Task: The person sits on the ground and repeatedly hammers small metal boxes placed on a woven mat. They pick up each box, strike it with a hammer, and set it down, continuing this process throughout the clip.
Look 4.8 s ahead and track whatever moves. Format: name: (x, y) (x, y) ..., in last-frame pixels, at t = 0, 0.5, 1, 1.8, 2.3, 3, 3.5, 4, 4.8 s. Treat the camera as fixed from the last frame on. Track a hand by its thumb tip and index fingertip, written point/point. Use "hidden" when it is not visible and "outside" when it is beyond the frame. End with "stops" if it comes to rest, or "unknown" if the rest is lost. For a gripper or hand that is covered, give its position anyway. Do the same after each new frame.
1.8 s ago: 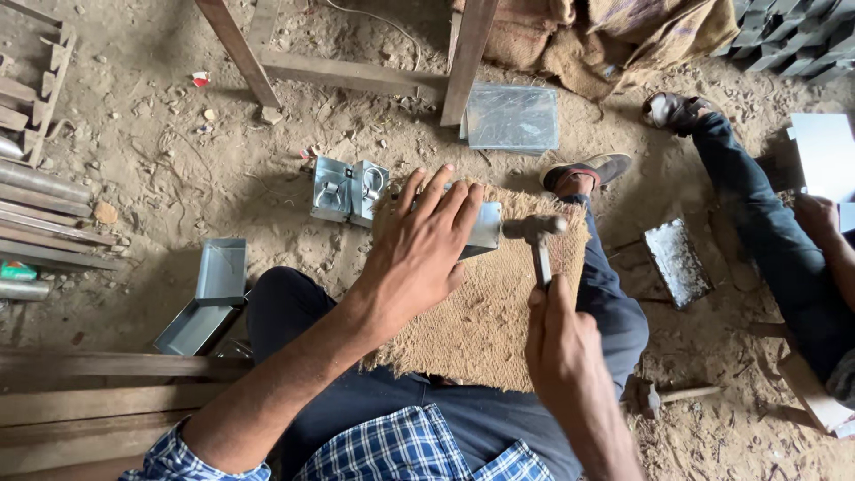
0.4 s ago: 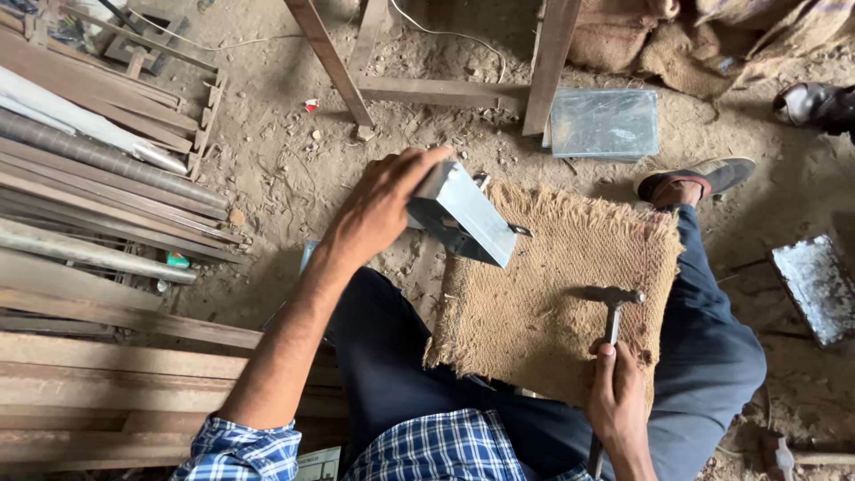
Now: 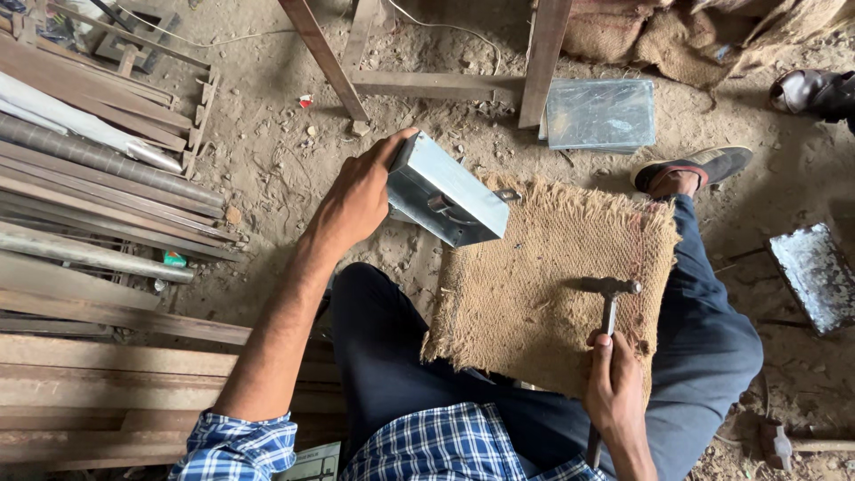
galvanized metal box with latch and ring handle: (445, 192) (469, 177) (493, 181) (520, 182) (526, 183) (528, 183) (530, 186) (527, 183) (465, 251)
ball-peen hammer with metal handle: (608, 327) (605, 324) (604, 327) (600, 323) (766, 323) (598, 297) (566, 283) (773, 393) (562, 334)
left hand: (385, 173)/(409, 126) (446, 195)/(445, 115) (470, 212)/(517, 132) (524, 239)/(530, 152) (532, 237)/(528, 151) (534, 234)/(527, 150) (521, 213)/(530, 151) (528, 221)/(524, 150) (464, 276)/(517, 188)
right hand: (604, 337)/(589, 348) (600, 334)/(585, 345) (600, 338)/(585, 353) (596, 332)/(582, 339) (694, 336)/(677, 320) (601, 323)/(587, 323) (560, 307)/(568, 309) (668, 344)/(647, 332) (565, 344)/(551, 363)

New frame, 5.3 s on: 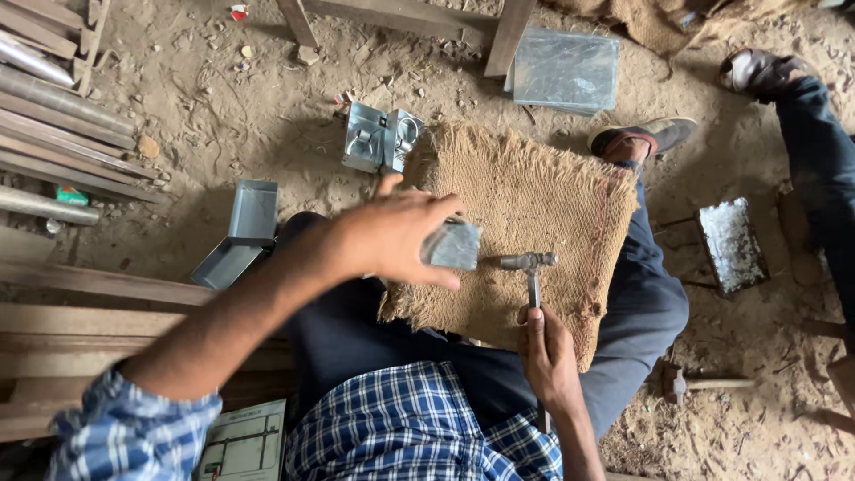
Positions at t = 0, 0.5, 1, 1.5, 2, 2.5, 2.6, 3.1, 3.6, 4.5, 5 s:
galvanized metal box with latch and ring handle: (430, 244) (423, 244) (421, 242) (423, 241) (420, 237) (427, 234) (426, 234) (427, 238) (430, 237) (437, 209) (428, 193)
ball-peen hammer with metal handle: (534, 298) (749, 386) (556, 293) (539, 297) (654, 371) (634, 345) (717, 415) (560, 332) (542, 316) (561, 306) (536, 280)
left hand: (446, 276)/(454, 215) (435, 238)/(456, 208) (438, 236)/(454, 205) (436, 234)/(453, 200) (433, 235)/(450, 198) (439, 230)/(457, 196) (439, 230)/(456, 196) (442, 237)/(462, 201) (443, 232)/(463, 198) (467, 199)/(462, 161) (466, 213)/(461, 155)
right hand: (535, 312)/(518, 331) (661, 353)/(635, 345) (561, 321)/(555, 324) (543, 322)/(539, 322) (602, 364)/(586, 359) (613, 361)/(607, 362) (647, 384)/(634, 380) (563, 359)/(565, 357) (553, 335)/(549, 319) (549, 314)/(540, 332) (527, 297)/(534, 294)

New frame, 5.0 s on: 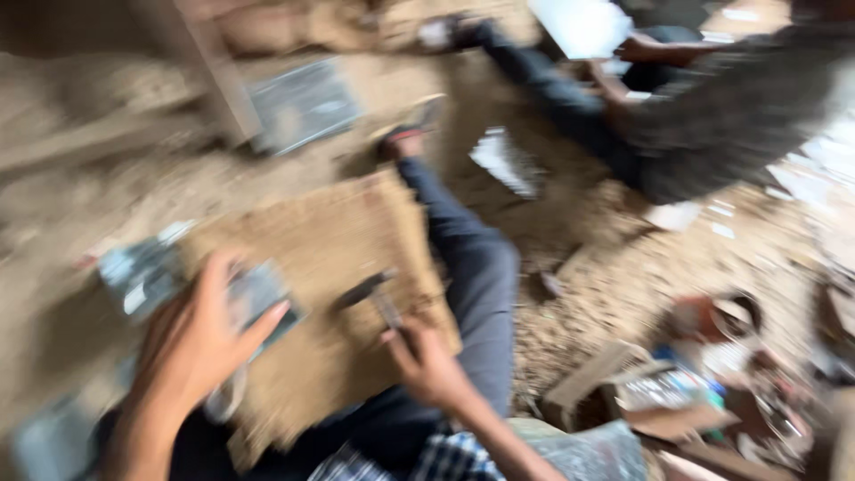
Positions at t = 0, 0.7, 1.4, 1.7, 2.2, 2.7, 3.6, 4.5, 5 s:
galvanized metal box with latch and ring handle: (227, 321) (250, 319) (251, 339) (245, 344) (250, 348) (265, 344) (257, 351) (272, 341) (276, 338)
ball-peen hammer with metal handle: (389, 315) (399, 313) (404, 317) (398, 321) (397, 315) (403, 315) (399, 316) (386, 316) (350, 299)
left hand: (277, 312)/(238, 266) (286, 320)/(255, 269) (300, 322)/(266, 270) (302, 325)/(261, 273) (306, 328)/(264, 273) (305, 334)/(269, 272) (311, 334)/(267, 273) (294, 310)/(274, 285) (286, 307)/(276, 283)
right hand: (390, 335)/(397, 326) (397, 327)/(409, 340) (394, 333)/(402, 347) (384, 337)/(395, 344) (380, 332)/(394, 342) (387, 333)/(398, 334) (388, 333)/(400, 343) (398, 334)/(392, 339) (374, 323)/(378, 316)

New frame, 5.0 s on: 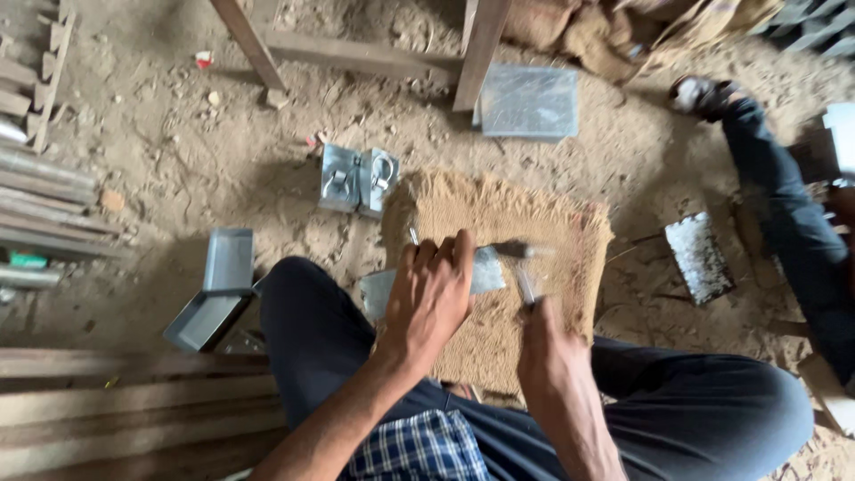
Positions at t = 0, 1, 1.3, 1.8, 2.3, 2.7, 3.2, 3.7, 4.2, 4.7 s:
galvanized metal box with latch and ring handle: (433, 282) (437, 277) (434, 275) (431, 267) (434, 265) (430, 262) (433, 255) stops
ball-peen hammer with metal handle: (526, 289) (581, 305) (595, 302) (546, 333) (535, 317) (545, 314) (505, 306) (547, 326) (507, 339) (564, 378)
left hand: (454, 261)/(458, 237) (459, 258)/(461, 225) (458, 264)/(460, 225) (455, 252)/(460, 212) (457, 246)/(459, 214) (458, 257)/(458, 205) (460, 250)/(458, 200) stops
right hand: (539, 322)/(543, 319) (560, 329)/(558, 321) (571, 337)/(573, 322) (546, 357)/(538, 348) (531, 346)/(548, 322) (543, 344)/(546, 305) (514, 345)/(506, 296) (543, 366)/(546, 324) (519, 379)/(517, 333) (556, 398)/(569, 372)

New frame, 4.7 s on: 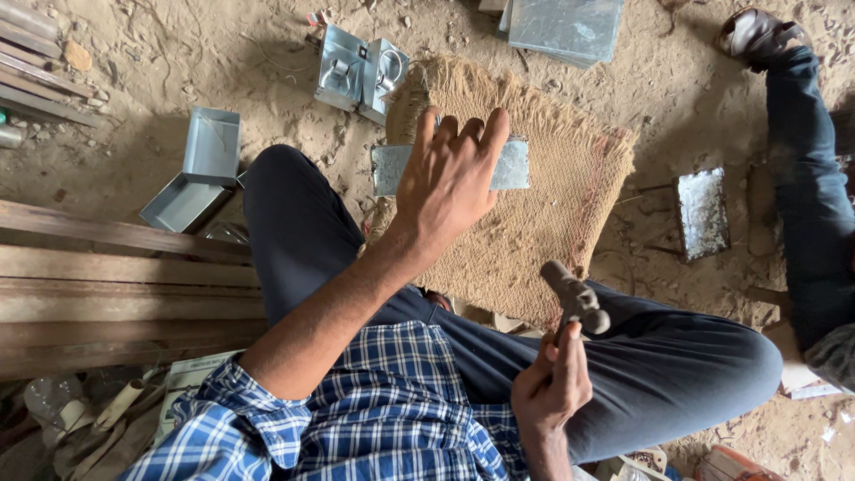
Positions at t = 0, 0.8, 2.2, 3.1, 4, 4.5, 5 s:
ball-peen hammer with metal handle: (568, 325) (515, 280) (598, 327) (618, 341) (561, 309) (577, 367) (556, 305)
left hand: (483, 178)/(495, 107) (479, 165)/(492, 97) (475, 163)/(488, 96) (474, 165)/(488, 100) (486, 165)/(491, 137) (484, 192)/(489, 143) (484, 195)/(486, 141)
right hand: (553, 343)/(576, 319) (514, 313)/(519, 270) (572, 345)/(608, 317) (590, 356)/(637, 337) (548, 348)/(571, 303) (561, 397)/(586, 372) (541, 347)/(567, 290)

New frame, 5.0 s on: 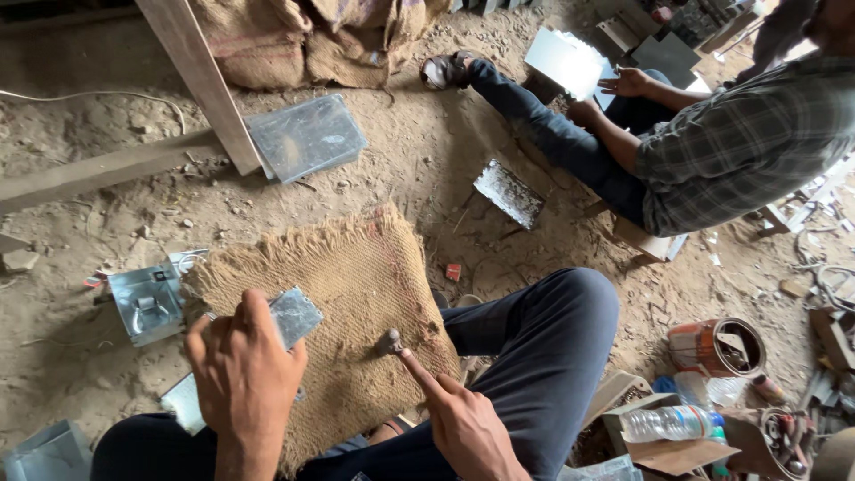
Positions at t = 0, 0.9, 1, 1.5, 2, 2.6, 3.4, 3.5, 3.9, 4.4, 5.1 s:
galvanized metal box with latch and ring handle: (243, 358) (233, 371) (233, 361) (220, 356) (171, 370) (161, 371) (205, 332) (229, 317) (259, 305) (256, 307) (264, 302)
ball-peen hammer with metal handle: (412, 363) (400, 361) (400, 358) (395, 354) (397, 358) (407, 344) (420, 345) (423, 343) (409, 352) (389, 278) (360, 251)
left hand: (291, 336)/(252, 303) (196, 323)/(289, 324) (211, 337)/(291, 341) (228, 353)/(239, 319) (89, 372)/(138, 330) (111, 418)/(85, 368) (179, 399)/(155, 361) (222, 381)/(199, 341) (263, 360)/(225, 338) (259, 360)/(219, 334) (266, 358)/(226, 338)
right hand: (430, 403)/(407, 347) (429, 402)/(404, 351) (428, 403)/(403, 349) (423, 396)/(399, 342) (424, 397)/(399, 342) (423, 376)/(404, 330) (427, 368)/(429, 336) (428, 362)/(432, 342) (423, 374)/(412, 336) (398, 314)/(396, 262) (362, 285)/(359, 231)

